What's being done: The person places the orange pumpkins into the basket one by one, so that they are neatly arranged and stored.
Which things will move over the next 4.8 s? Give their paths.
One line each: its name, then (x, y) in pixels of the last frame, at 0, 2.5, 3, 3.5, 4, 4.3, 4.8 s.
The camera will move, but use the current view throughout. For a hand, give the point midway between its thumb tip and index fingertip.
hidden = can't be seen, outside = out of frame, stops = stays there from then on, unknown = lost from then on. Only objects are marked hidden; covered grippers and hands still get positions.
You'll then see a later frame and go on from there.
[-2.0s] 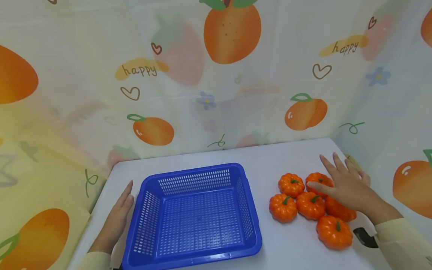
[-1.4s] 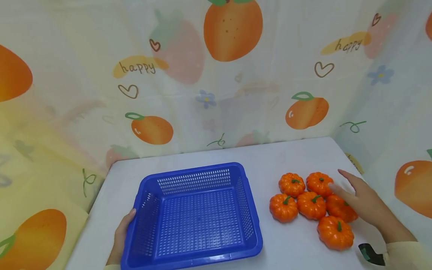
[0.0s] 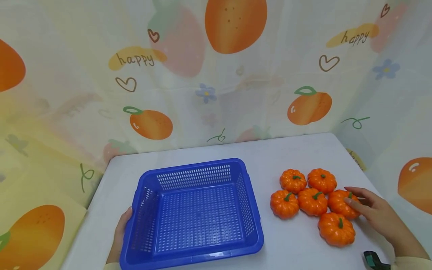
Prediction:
small orange pumpkin: (344, 204) (318, 187) (308, 190) (300, 190) (287, 190) (279, 192) (266, 193)
right hand: (339, 191) (314, 175) (305, 177) (296, 178) (284, 178) (276, 180) (262, 181)

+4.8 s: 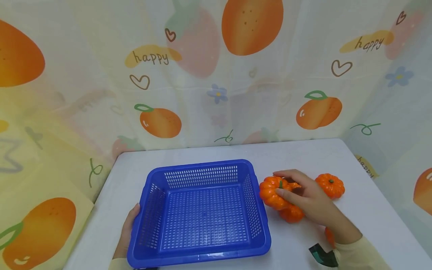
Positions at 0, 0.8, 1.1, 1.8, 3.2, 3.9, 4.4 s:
small orange pumpkin: (275, 193) (258, 192) (250, 193) (237, 191) (205, 188) (190, 188) (179, 187)
right hand: (270, 181) (252, 181) (244, 182) (229, 180) (196, 179) (181, 179) (171, 178)

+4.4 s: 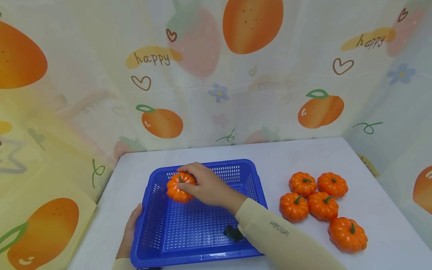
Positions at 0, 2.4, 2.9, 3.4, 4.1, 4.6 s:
small orange pumpkin: (182, 187) (178, 196) stops
right hand: (174, 178) (175, 188) (175, 183) (175, 182) (180, 176) (191, 170)

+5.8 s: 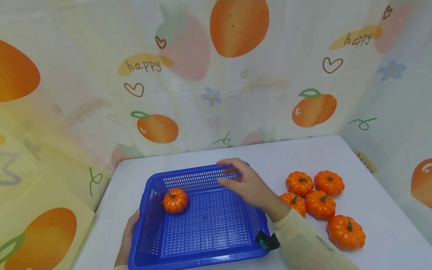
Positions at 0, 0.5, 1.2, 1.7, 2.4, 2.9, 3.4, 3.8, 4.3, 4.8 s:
right hand: (214, 171) (226, 170) (241, 173) (254, 176) (272, 179) (289, 181) (310, 188) (323, 192) (336, 197) (335, 207)

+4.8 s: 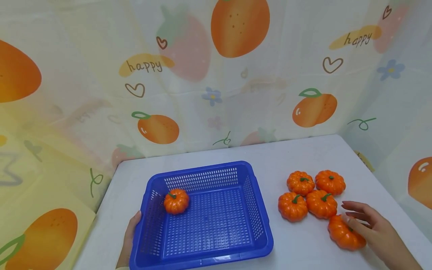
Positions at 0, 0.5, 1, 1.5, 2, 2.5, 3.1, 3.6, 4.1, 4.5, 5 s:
small orange pumpkin: (347, 232) (346, 231) (345, 231) (344, 229) (344, 226) (342, 222) (333, 215) (314, 210) (294, 205) (280, 198) (273, 199)
right hand: (336, 206) (334, 212) (336, 215) (338, 215) (339, 210) (339, 205) (331, 201) (318, 199) (305, 196) (296, 192) (283, 191)

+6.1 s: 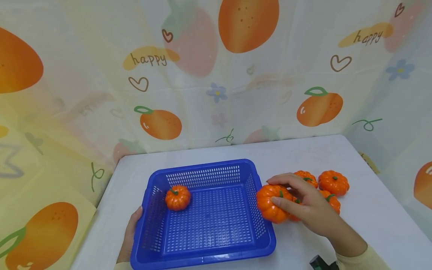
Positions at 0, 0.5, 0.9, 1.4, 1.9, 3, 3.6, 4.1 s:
small orange pumpkin: (275, 203) (261, 202) (256, 200) (247, 198) (233, 197) (214, 195) (204, 197) (198, 196)
right hand: (267, 190) (253, 189) (248, 188) (238, 186) (223, 185) (203, 184) (193, 186) (186, 186)

